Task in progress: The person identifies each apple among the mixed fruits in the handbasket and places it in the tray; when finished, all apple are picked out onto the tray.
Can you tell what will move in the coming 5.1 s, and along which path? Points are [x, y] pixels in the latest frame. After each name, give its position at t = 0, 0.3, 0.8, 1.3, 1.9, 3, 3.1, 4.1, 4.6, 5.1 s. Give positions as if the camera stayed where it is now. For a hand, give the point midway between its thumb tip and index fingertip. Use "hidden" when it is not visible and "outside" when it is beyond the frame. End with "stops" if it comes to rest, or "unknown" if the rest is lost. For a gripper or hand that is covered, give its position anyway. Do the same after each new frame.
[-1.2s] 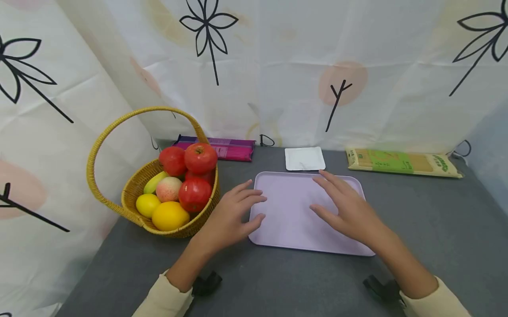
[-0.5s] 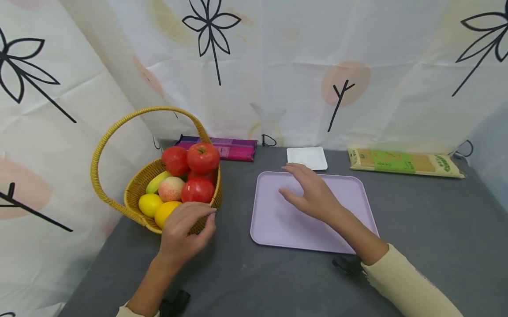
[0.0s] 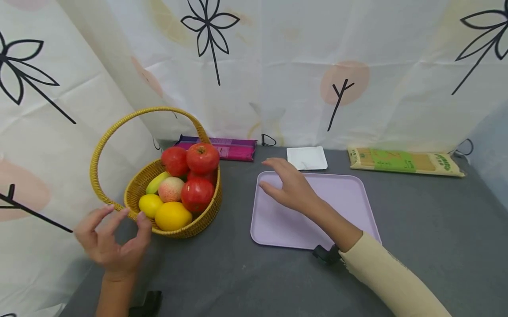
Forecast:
red apple: [203, 158] [203, 158] [203, 158] [203, 158] [202, 157] [219, 161] [221, 163] [258, 170] [269, 176] [271, 175]
left hand: [126, 213] [116, 201] [133, 212] stops
right hand: [261, 174] [254, 169] [234, 164] [207, 158] [199, 157] [215, 160] [217, 161] [257, 169] [268, 176] [270, 175]

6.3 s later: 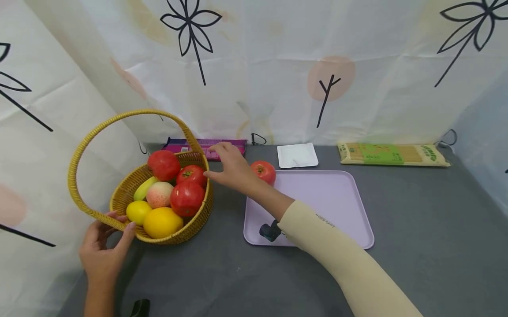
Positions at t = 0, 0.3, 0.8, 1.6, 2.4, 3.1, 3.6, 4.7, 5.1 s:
red apple: [164, 166] [164, 166] [164, 166] [161, 164] [165, 163] [179, 166] [186, 166] [212, 170] [243, 165]
right hand: [204, 162] [183, 162] [162, 162] [152, 177] [155, 171] [178, 162] [183, 163] [213, 168] [245, 166]

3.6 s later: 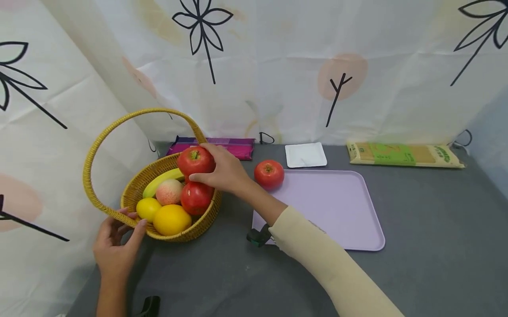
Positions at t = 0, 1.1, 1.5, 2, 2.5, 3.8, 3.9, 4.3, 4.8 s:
red apple: [196, 164] [222, 168] [253, 164] [296, 161] [300, 174] stops
red apple: [197, 198] [197, 198] [197, 198] [197, 198] [197, 198] [196, 198] [196, 198] [196, 197] [203, 183]
right hand: [193, 161] [223, 167] [255, 164] [296, 161] [301, 174] [192, 200] [190, 199] [190, 198] [201, 187]

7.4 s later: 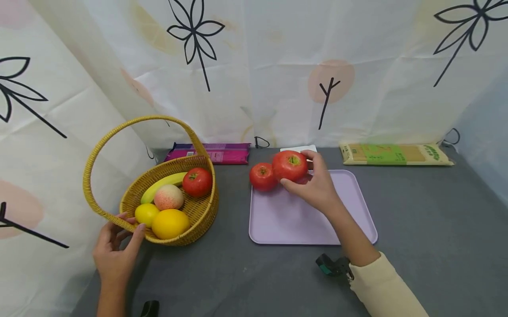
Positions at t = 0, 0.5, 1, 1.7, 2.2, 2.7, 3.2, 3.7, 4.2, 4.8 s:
red apple: [290, 166] [327, 169] [325, 174] stops
right hand: [291, 166] [327, 168] [324, 171] [281, 164] [226, 171] [193, 186] [190, 186] stops

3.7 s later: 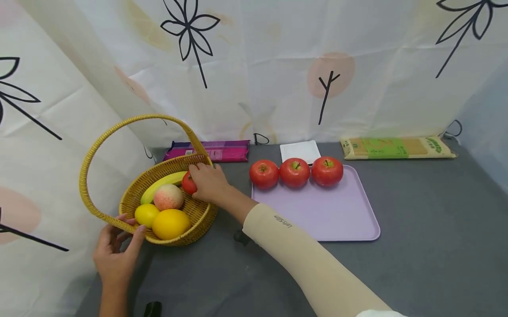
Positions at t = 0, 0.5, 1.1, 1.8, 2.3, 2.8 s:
red apple: [194, 182] [191, 184] [190, 186] [201, 186] [240, 190] [258, 198]
right hand: [188, 184] [185, 184] [186, 186] [197, 187] [236, 190] [255, 199]

